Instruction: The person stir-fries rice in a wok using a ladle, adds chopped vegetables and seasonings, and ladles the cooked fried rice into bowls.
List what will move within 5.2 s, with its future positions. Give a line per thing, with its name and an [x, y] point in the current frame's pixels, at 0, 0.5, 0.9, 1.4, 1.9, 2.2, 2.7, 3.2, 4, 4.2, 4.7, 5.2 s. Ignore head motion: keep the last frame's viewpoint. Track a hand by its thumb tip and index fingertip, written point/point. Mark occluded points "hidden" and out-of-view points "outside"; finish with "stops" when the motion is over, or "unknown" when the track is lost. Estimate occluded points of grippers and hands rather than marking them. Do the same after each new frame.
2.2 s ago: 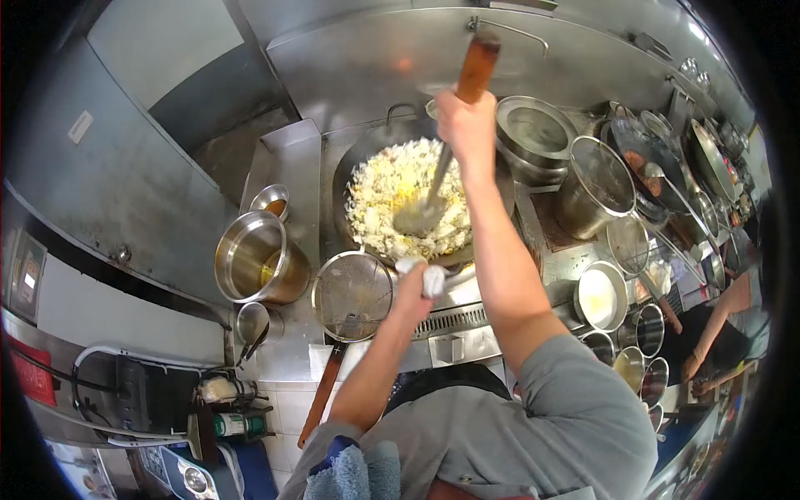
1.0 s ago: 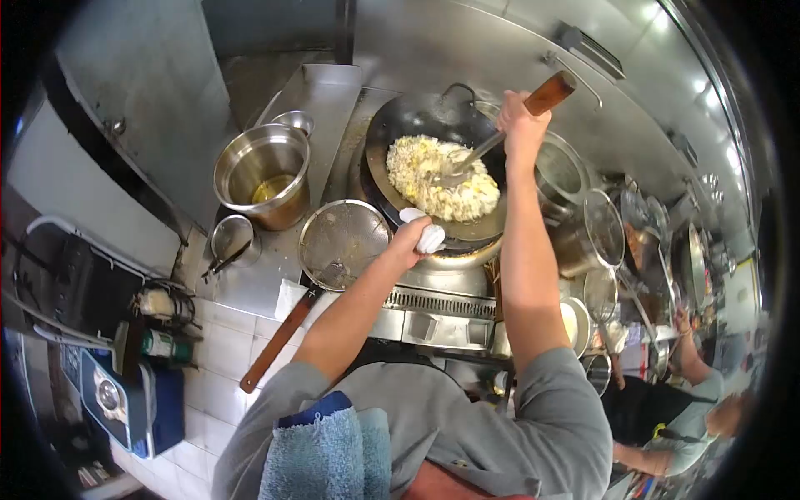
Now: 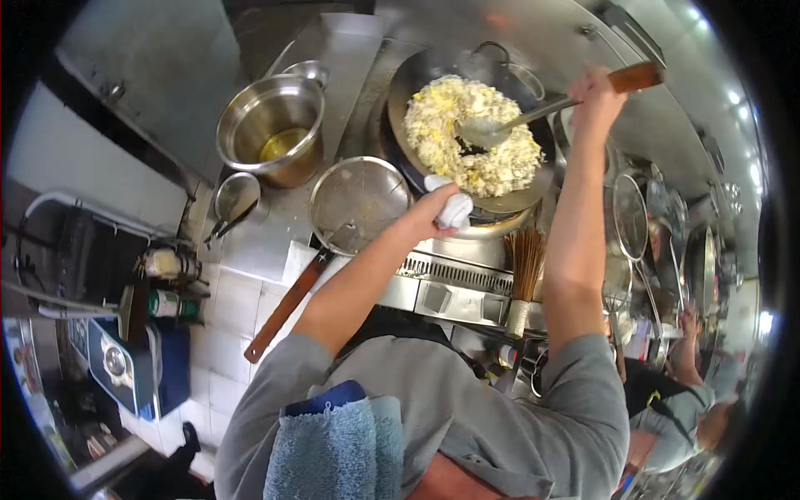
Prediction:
large black wok of fried rice: [470, 135] [481, 127] [485, 127] [493, 147] [484, 192] [498, 184] [531, 305] stops
metal ladle with wooden handle: [544, 111] [552, 141] [527, 92] [527, 113] [569, 117] [529, 189] hidden hidden hidden hidden hidden hidden
white cloth: [452, 206] [452, 207] [451, 206] [465, 230] [442, 313] [449, 199] [418, 302] [382, 405] outside outside outside outside
left hand: [456, 194]/[461, 205] [458, 188]/[461, 198] [457, 191]/[459, 197] [454, 234]/[459, 236] [451, 289]/[454, 278] [464, 184]/[469, 184] [564, 291]/[563, 274] [496, 390]/[502, 370] outside outside outside outside
right hand: [592, 63]/[592, 86] [596, 111]/[599, 126] [596, 49]/[594, 59] [612, 93]/[605, 105] [667, 110]/[659, 121] [596, 304]/[591, 291] outside outside outside outside outside outside

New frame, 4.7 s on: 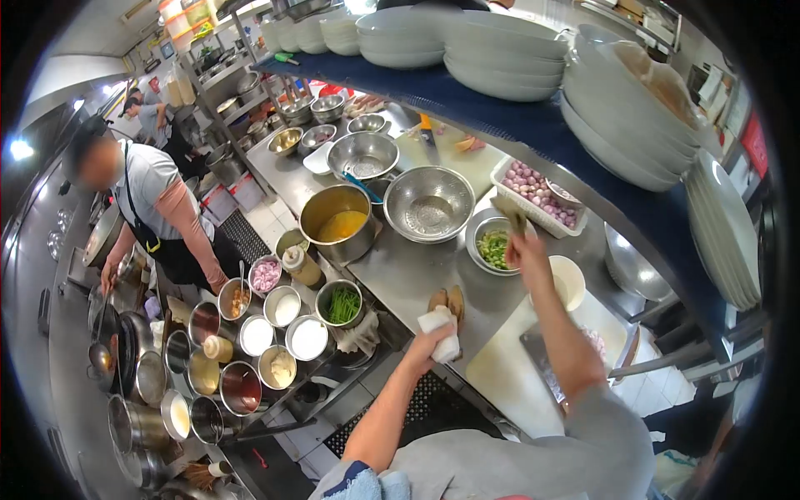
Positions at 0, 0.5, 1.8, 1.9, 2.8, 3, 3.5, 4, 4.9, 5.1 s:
white cloth: [441, 334] [396, 398] [374, 476] [367, 476] outside outside outside outside outside outside
bunch of brown overripe bananas: [446, 304] [405, 357] [484, 374] [474, 377] hidden hidden hidden hidden hidden hidden
single brown overripe banana: [510, 212] [463, 169] hidden hidden hidden hidden hidden hidden hidden hidden
left hand: [451, 327]/[452, 322] [411, 401]/[408, 386] [370, 469]/[379, 465] [361, 469]/[371, 464] outside outside outside outside outside outside
right hand: [514, 235]/[511, 244] [469, 216]/[476, 206] [486, 376]/[493, 375] [476, 383]/[486, 383] [364, 343]/[365, 341] [312, 415]/[317, 411] outside outside outside outside

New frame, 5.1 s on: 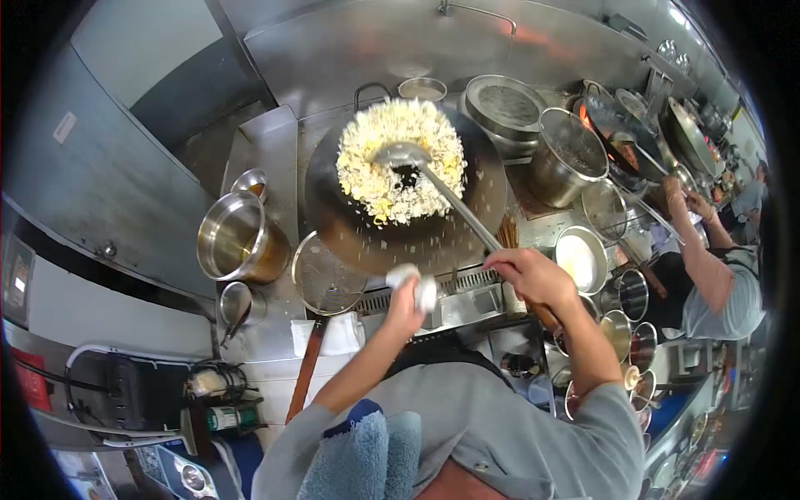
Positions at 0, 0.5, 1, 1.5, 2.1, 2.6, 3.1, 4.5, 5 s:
large black wok of fried rice: [406, 187] [396, 166] [396, 167] [397, 168] [396, 167] [396, 163] [396, 162] [399, 194] [388, 162]
metal ladle with wooden handle: [470, 219] [464, 203] [409, 75] [438, 109] [467, 125] [444, 80] [445, 100] [438, 52] [452, 100]
white cloth: [419, 289] [401, 232] [398, 234] [399, 235] [400, 234] [403, 236] [402, 236] [417, 285] [400, 235]
left hand: [411, 275]/[419, 273] [395, 218]/[401, 218] [393, 218]/[402, 222] [393, 216]/[401, 223] [395, 218]/[403, 224] [398, 221]/[405, 227] [395, 217]/[404, 223] [407, 270]/[410, 266] [394, 215]/[405, 224]
right hand: [505, 268]/[497, 268] [493, 206]/[469, 201] [388, 16]/[405, 29] [417, 34]/[434, 46] [447, 68]/[466, 82] [431, 24]/[444, 34] [430, 50]/[441, 58] outside [427, 37]/[445, 50]

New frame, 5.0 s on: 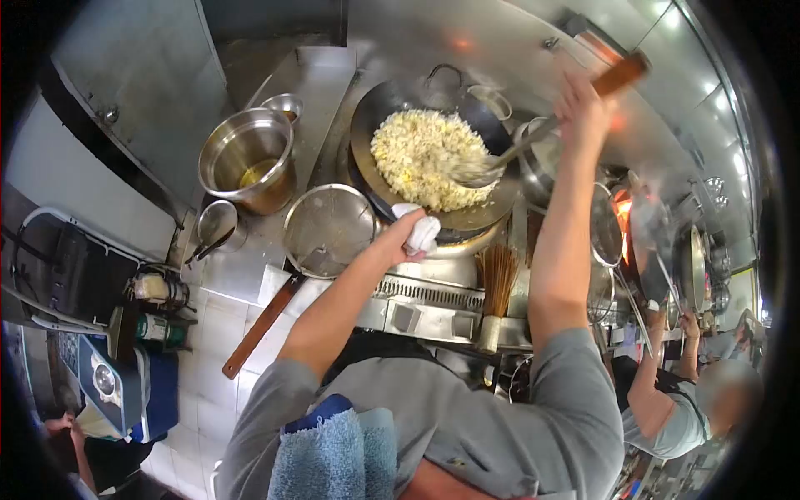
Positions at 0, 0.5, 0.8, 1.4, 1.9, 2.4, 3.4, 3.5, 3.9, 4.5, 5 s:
metal ladle with wooden handle: [535, 135] [493, 104] [498, 114] [532, 158] [512, 106] [527, 140] [521, 121] [521, 138] [485, 95] [498, 122] [507, 109]
white cloth: [421, 231] [422, 231] [422, 232] [422, 232] [422, 231] [427, 248] [416, 230] stops
left hand: [425, 210]/[430, 223] [425, 213]/[430, 224] [424, 215]/[432, 227] [424, 212]/[429, 224] [425, 214]/[431, 222] [422, 238]/[427, 240] [420, 212]/[426, 220] stops
right hand: [565, 76]/[574, 97] [540, 47]/[544, 61] [537, 59]/[542, 73] [561, 109]/[563, 117] [549, 64]/[553, 79] [554, 86]/[549, 96] [552, 57]/[557, 76] [546, 92]/[553, 113] [514, 32]/[520, 40] [531, 73]/[540, 94] [541, 67]/[544, 77]

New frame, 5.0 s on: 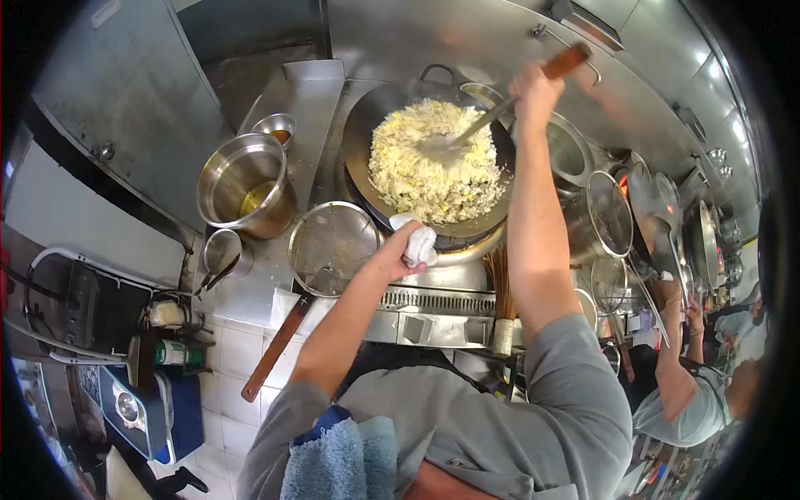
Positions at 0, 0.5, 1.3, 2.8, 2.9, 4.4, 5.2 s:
large black wok of fried rice: [431, 159] [445, 185] [439, 169] [433, 156] [434, 157] hidden [431, 159]
metal ladle with wooden handle: [498, 110] [550, 173] [575, 84] [532, 166] [508, 134] hidden [479, 102]
white cloth: [419, 244] [434, 267] [420, 240] [419, 243] [420, 244] hidden [416, 242]
left hand: [421, 225]/[427, 234] [432, 249]/[440, 254] [419, 220]/[424, 224] [424, 224]/[430, 236] [422, 227]/[429, 237] unknown
right hand: [528, 61]/[533, 72] [576, 99]/[582, 126] [640, 17]/[640, 37] [550, 119]/[558, 130] [530, 102]/[540, 111] unknown

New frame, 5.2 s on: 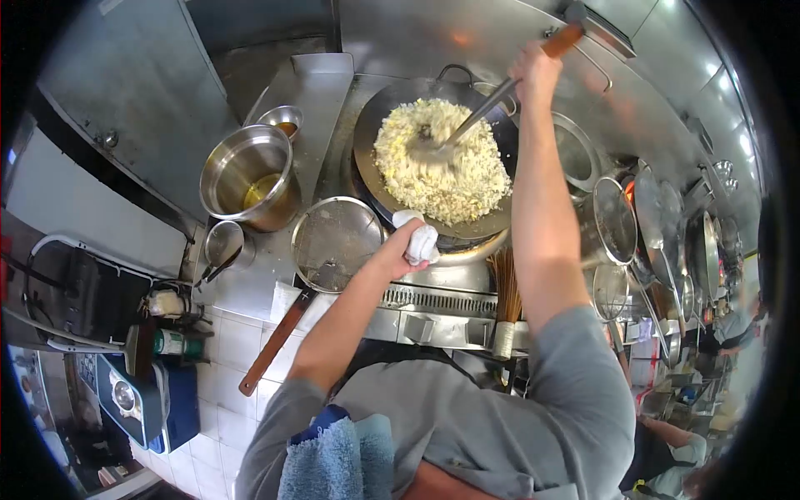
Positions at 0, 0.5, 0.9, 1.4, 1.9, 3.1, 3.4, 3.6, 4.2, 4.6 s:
large black wok of fried rice: [440, 157] [444, 180] [449, 177] [443, 172] [427, 175] [422, 183] [425, 180] [434, 174] [443, 155] [442, 157]
metal ladle with wooden handle: [491, 102] [550, 158] [548, 183] [550, 87] [527, 120] hidden hidden [520, 147] [525, 159] [498, 111]
white cloth: [421, 241] [427, 270] [433, 257] [424, 236] [424, 238] [426, 226] [432, 234] [432, 238] [425, 243] [426, 243]
left hand: [422, 222]/[428, 231] [422, 262]/[432, 262] [433, 253]/[442, 256] [426, 221]/[427, 221] [427, 221]/[433, 230] [430, 216]/[439, 220] [428, 225]/[434, 228] stops
right hand: [532, 41]/[537, 56] [582, 69]/[586, 87] [575, 112]/[573, 132] [626, 24]/[614, 17] [544, 90]/[543, 87] [474, 107]/[469, 108] [515, 106]/[513, 110] [530, 96]/[531, 101] [556, 119]/[558, 126] [533, 48]/[539, 61]

